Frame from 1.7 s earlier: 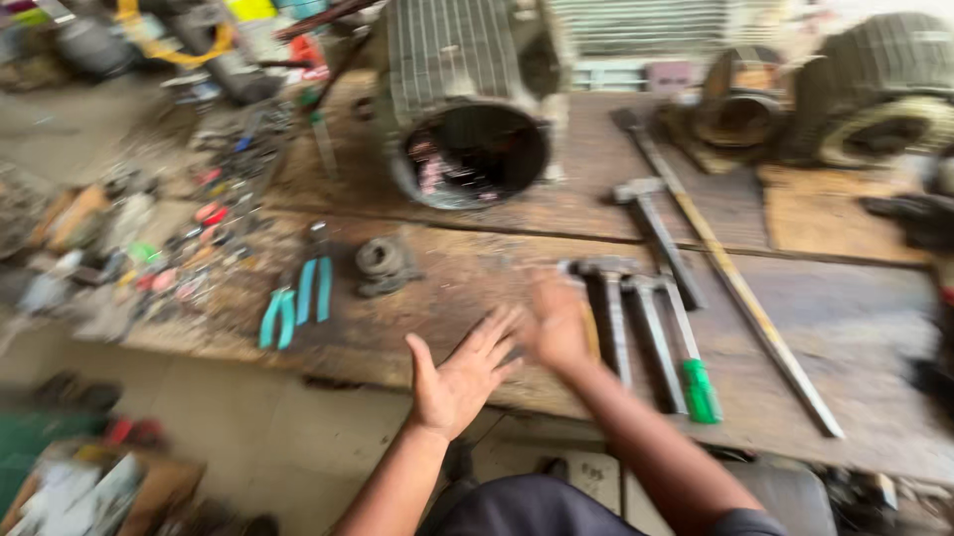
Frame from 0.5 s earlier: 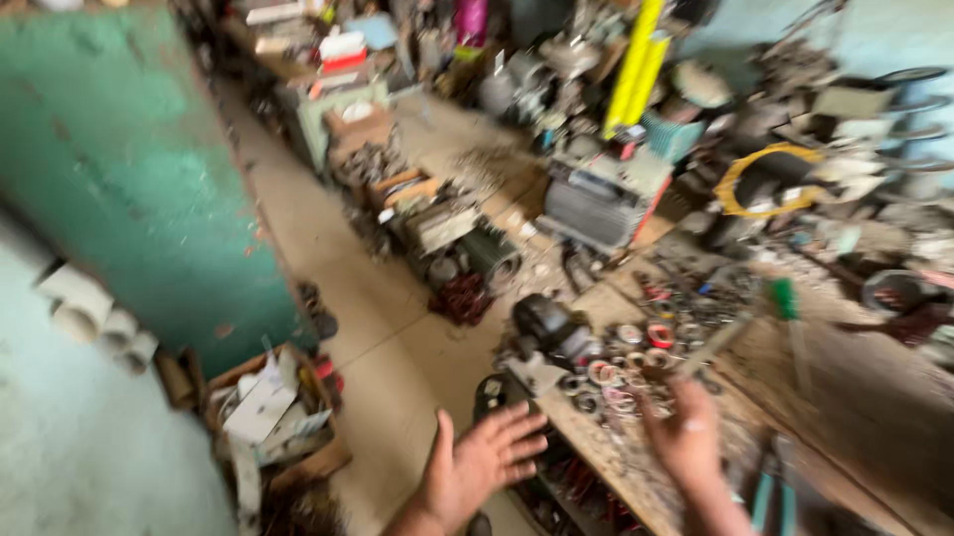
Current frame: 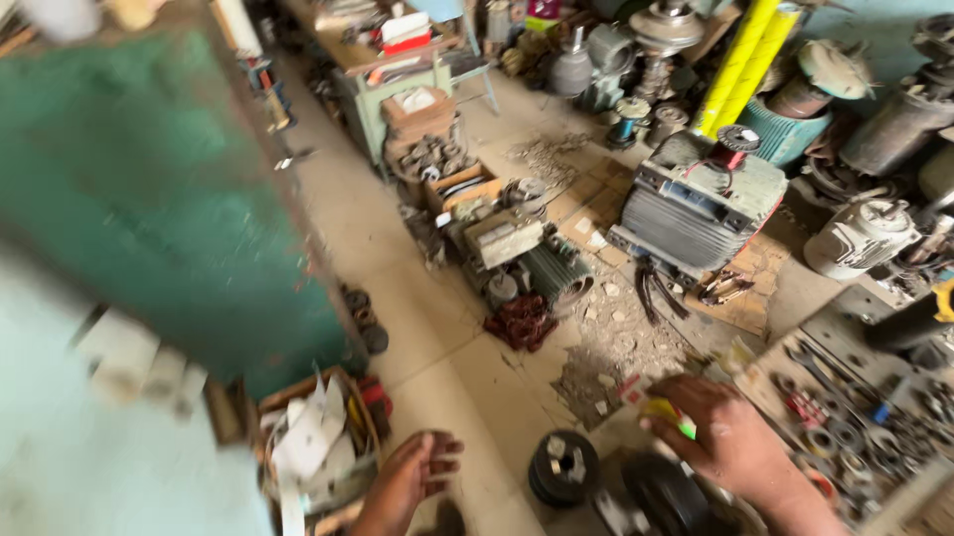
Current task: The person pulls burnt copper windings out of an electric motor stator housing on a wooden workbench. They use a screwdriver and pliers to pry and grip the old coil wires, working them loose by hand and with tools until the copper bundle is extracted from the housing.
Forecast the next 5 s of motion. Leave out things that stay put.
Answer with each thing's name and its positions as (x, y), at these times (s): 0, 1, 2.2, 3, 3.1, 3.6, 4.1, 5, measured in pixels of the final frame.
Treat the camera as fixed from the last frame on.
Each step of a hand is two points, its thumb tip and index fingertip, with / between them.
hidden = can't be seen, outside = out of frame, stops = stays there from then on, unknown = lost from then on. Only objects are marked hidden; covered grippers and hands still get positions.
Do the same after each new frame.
left hand: (423, 438)/(447, 441) (553, 261)/(556, 280) (952, 265)/outside outside outside outside outside outside
right hand: (652, 422)/(654, 391) (612, 259)/(623, 245) outside outside outside outside (925, 464)/(913, 469) outside

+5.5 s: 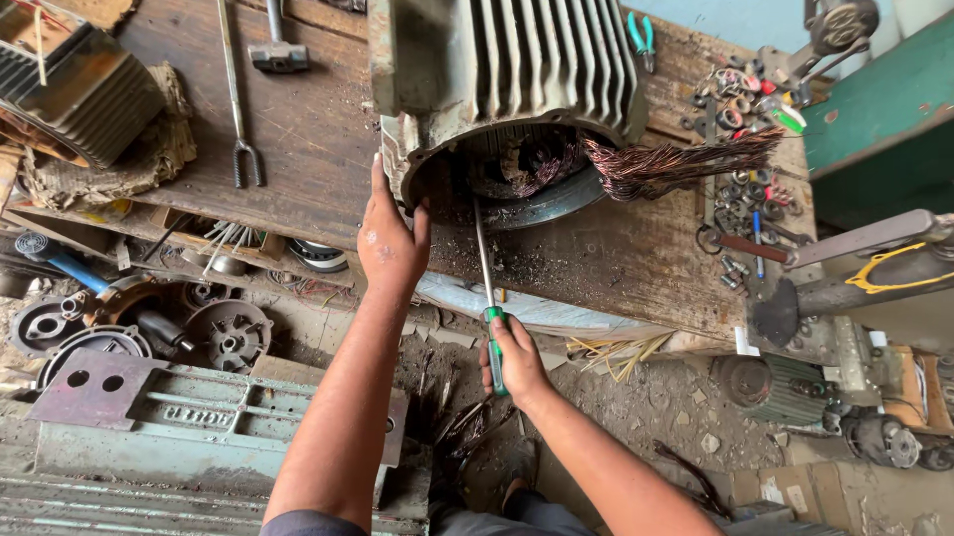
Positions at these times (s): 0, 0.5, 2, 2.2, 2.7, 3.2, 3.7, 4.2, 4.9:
green-handled screwdriver: (490, 301) (474, 305) (480, 302) (480, 302) (472, 287) (465, 294) (459, 293) (467, 281) (471, 302)
left hand: (421, 205)/(368, 155) (412, 213)/(360, 172) (418, 223)/(364, 175) (420, 218)/(369, 170) (410, 214)/(362, 173) (394, 217)/(365, 198) (392, 221)/(367, 209) (399, 212)/(351, 174) (401, 217)/(373, 196)
right hand: (497, 321)/(484, 324) (470, 338)/(462, 350) (464, 353)/(475, 351) (463, 345)/(476, 347) (463, 323)/(466, 328) (450, 332)/(460, 331) (442, 331)/(457, 322) (451, 323)/(470, 326) (462, 350)/(472, 348)

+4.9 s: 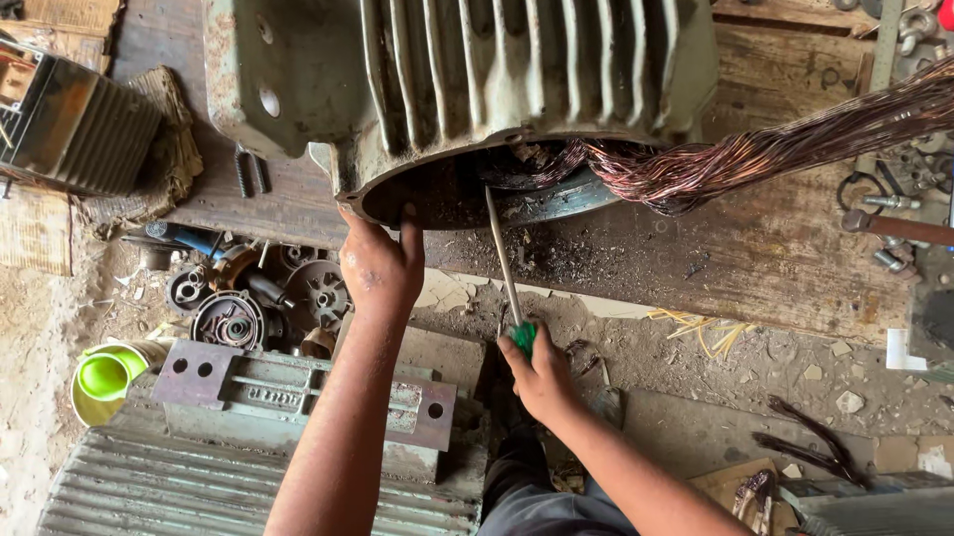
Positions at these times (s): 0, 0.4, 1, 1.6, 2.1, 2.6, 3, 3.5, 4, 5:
green-handled screwdriver: (511, 290) (505, 277) (509, 279) (502, 253) (587, 395) (638, 432) (603, 424) (578, 417) (703, 307) (585, 177)
left hand: (407, 209)/(370, 190) (405, 211)/(365, 194) (404, 212)/(372, 201) (435, 235)/(389, 202) (480, 160)/(490, 105) (471, 175)/(485, 114) (506, 150)/(499, 103) (497, 169)/(504, 111) (484, 164)/(496, 110) (533, 226)/(513, 168)
right hand: (504, 341)/(520, 334) (487, 316)/(504, 312) (493, 312)/(513, 307) (482, 288)/(497, 291) (582, 446)/(594, 446) (632, 492)/(637, 481) (611, 490)/(625, 479) (597, 478)/(614, 441) (761, 396)/(760, 328) (653, 205)/(662, 172)

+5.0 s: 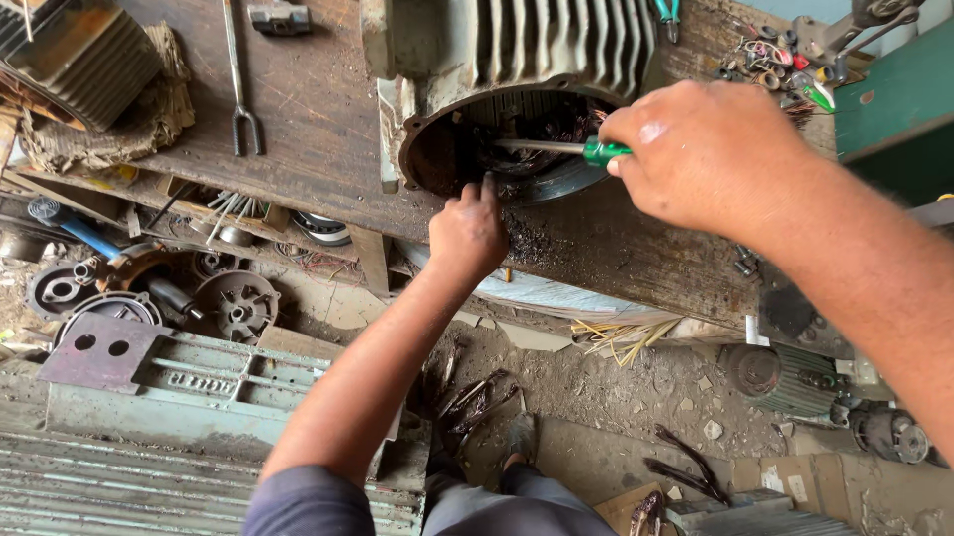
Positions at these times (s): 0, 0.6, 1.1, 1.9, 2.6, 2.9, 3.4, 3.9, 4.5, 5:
green-handled screwdriver: (574, 147) (559, 136) (546, 151) (576, 172) (577, 170) (570, 170) (565, 186) (512, 274) (466, 281) (451, 285)
left hand: (495, 225)/(483, 175) (496, 177)/(478, 153) (495, 179)/(483, 158) (428, 151)/(435, 146) (467, 178)/(467, 170) (474, 180)/(475, 172) (483, 176)/(482, 170) (420, 141)/(350, 86) (376, 146)/(339, 108) (365, 162)/(324, 125)
right hand: (621, 166)/(623, 150) (598, 142)/(596, 122) (590, 157)/(588, 150) (605, 201)/(606, 193) (610, 192)/(620, 187) (606, 189)/(611, 189) (594, 213)/(597, 193) (522, 334)/(534, 301) (462, 320)/(466, 323) (435, 312)/(443, 312)

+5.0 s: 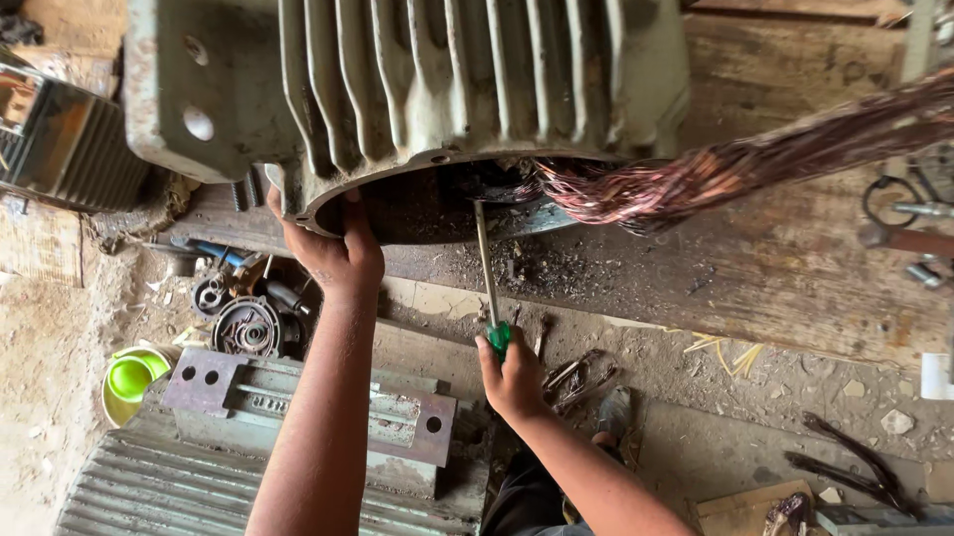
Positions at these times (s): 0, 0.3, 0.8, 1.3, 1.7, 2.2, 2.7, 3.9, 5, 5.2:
green-handled screwdriver: (492, 301) (486, 298) (527, 279) (500, 276) (520, 290) (515, 267) (487, 272) (581, 245) (636, 308) (701, 347)
left hand: (349, 196)/(294, 167) (349, 201)/(291, 165) (359, 179)/(298, 142) (350, 184)/(291, 152) (346, 186)/(289, 157) (348, 188)/(291, 157) (360, 185)/(300, 148) (406, 170)/(333, 119) (393, 192)/(318, 156) (492, 246)/(450, 212)
right hand: (473, 335)/(486, 332) (465, 324)/(475, 319) (515, 320)/(526, 319) (464, 310)/(477, 311) (516, 342)/(532, 341) (516, 318)/(530, 317) (486, 304)/(472, 319) (595, 280)/(590, 282) (665, 385)/(674, 377) (736, 443)/(738, 414)

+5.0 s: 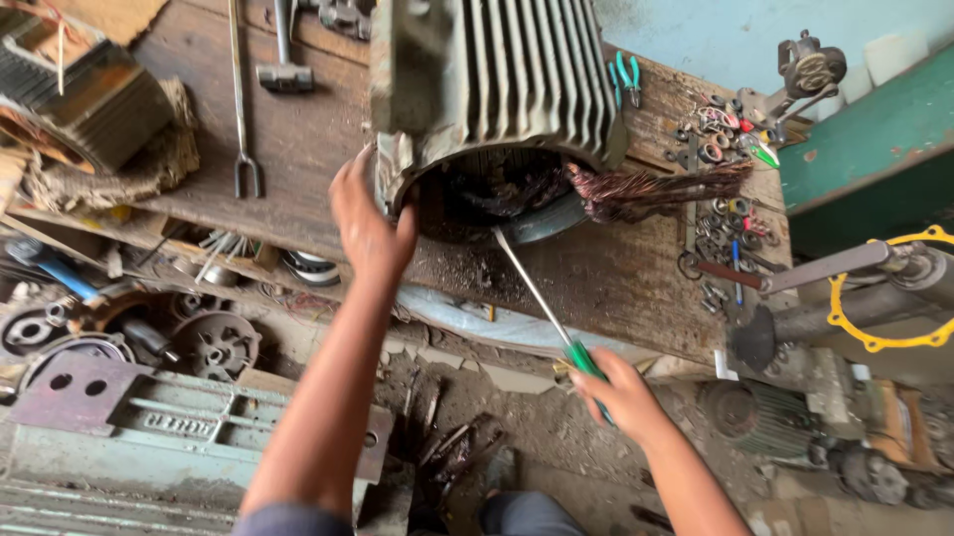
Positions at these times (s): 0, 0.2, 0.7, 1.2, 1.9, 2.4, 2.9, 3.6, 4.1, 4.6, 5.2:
green-handled screwdriver: (555, 323) (593, 357) (547, 345) (546, 329) (583, 329) (562, 301) (539, 289) (515, 310) (563, 298) (566, 297) (574, 287)
left hand: (404, 206)/(361, 165) (464, 262)/(432, 235) (494, 255)/(427, 218) (482, 251)/(435, 214) (499, 248)/(470, 212) (497, 246)/(469, 203) (502, 252)/(468, 203) (501, 276)/(465, 222) (539, 254)/(489, 217) (538, 264)/(496, 215) (554, 252)/(503, 208)
right hand: (576, 377)/(579, 375) (620, 422)/(618, 406) (592, 397)/(584, 380) (589, 374)/(580, 358) (625, 382)/(622, 357) (598, 349)/(595, 325) (561, 324)/(554, 322) (536, 337)/(530, 348) (588, 326)/(571, 332) (595, 322)/(574, 332) (606, 316)/(583, 322)

